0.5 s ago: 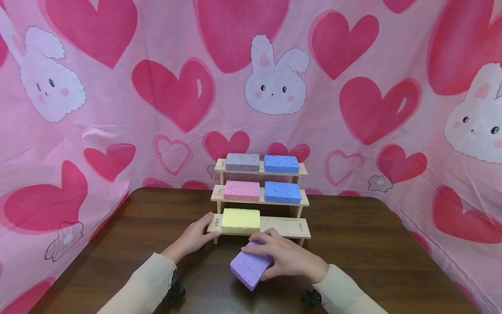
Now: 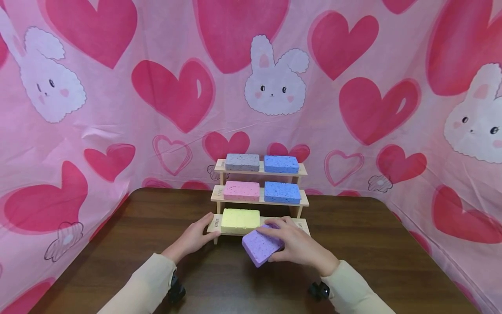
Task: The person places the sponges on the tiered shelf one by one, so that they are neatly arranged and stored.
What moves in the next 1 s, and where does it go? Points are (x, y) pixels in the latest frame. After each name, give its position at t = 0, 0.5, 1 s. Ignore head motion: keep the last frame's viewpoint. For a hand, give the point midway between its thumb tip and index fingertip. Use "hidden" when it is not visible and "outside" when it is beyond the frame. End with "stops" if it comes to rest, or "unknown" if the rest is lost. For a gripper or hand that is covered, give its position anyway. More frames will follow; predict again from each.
purple sponge: (264, 242) (276, 227) (283, 222)
right hand: (261, 248) (273, 232) (281, 226)

